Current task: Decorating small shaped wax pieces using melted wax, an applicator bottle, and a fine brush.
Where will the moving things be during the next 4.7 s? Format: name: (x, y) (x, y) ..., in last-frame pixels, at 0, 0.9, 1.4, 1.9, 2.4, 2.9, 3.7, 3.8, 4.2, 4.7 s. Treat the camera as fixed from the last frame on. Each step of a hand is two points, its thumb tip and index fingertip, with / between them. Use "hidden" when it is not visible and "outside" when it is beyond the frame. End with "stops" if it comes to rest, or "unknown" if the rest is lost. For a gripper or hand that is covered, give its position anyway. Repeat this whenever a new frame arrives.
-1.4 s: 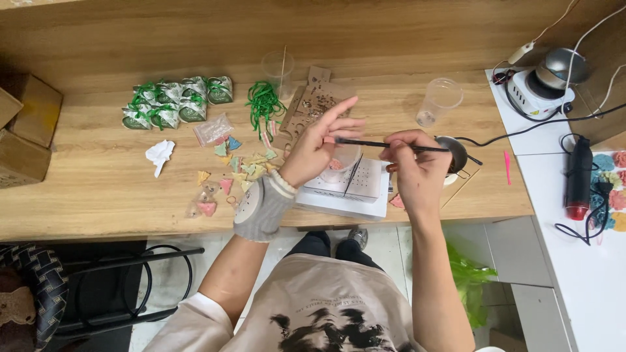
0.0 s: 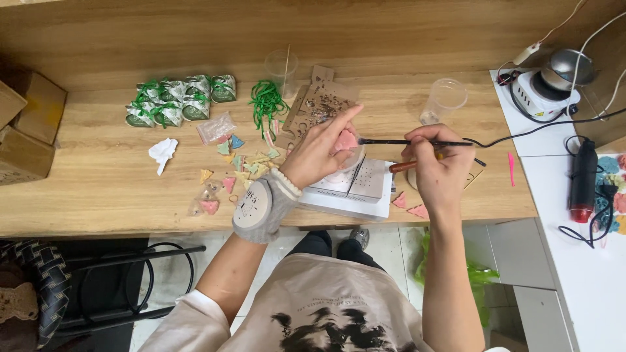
thin black paintbrush: (416, 143) (383, 148) (384, 143) (380, 142) (394, 134) (399, 133) (386, 140) (388, 145) (415, 132) (388, 134)
pink triangular wax piece: (345, 141) (343, 140) (336, 149) (338, 154) (340, 150) (339, 150) (339, 152) (337, 152) (333, 139) (333, 137)
left hand: (346, 153)/(358, 101) (344, 154)/(358, 104) (335, 156)/(351, 104) (337, 153)/(345, 120) (335, 154)/(350, 120) (339, 158)/(350, 118) (336, 155)/(350, 117) (336, 156)/(350, 118) (344, 151)/(344, 126) (335, 145)/(344, 119)
right hand: (416, 139)/(406, 139) (384, 146)/(379, 145) (385, 140)/(380, 139) (381, 141)/(377, 139) (394, 133)/(386, 133) (392, 129)/(385, 133) (389, 145)/(380, 143) (387, 146)/(378, 146) (412, 138)/(399, 134) (399, 130)/(391, 129)

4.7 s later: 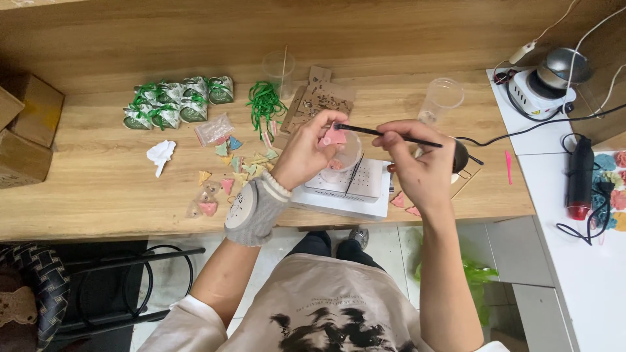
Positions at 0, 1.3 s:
thin black paintbrush: (388, 135) (403, 139)

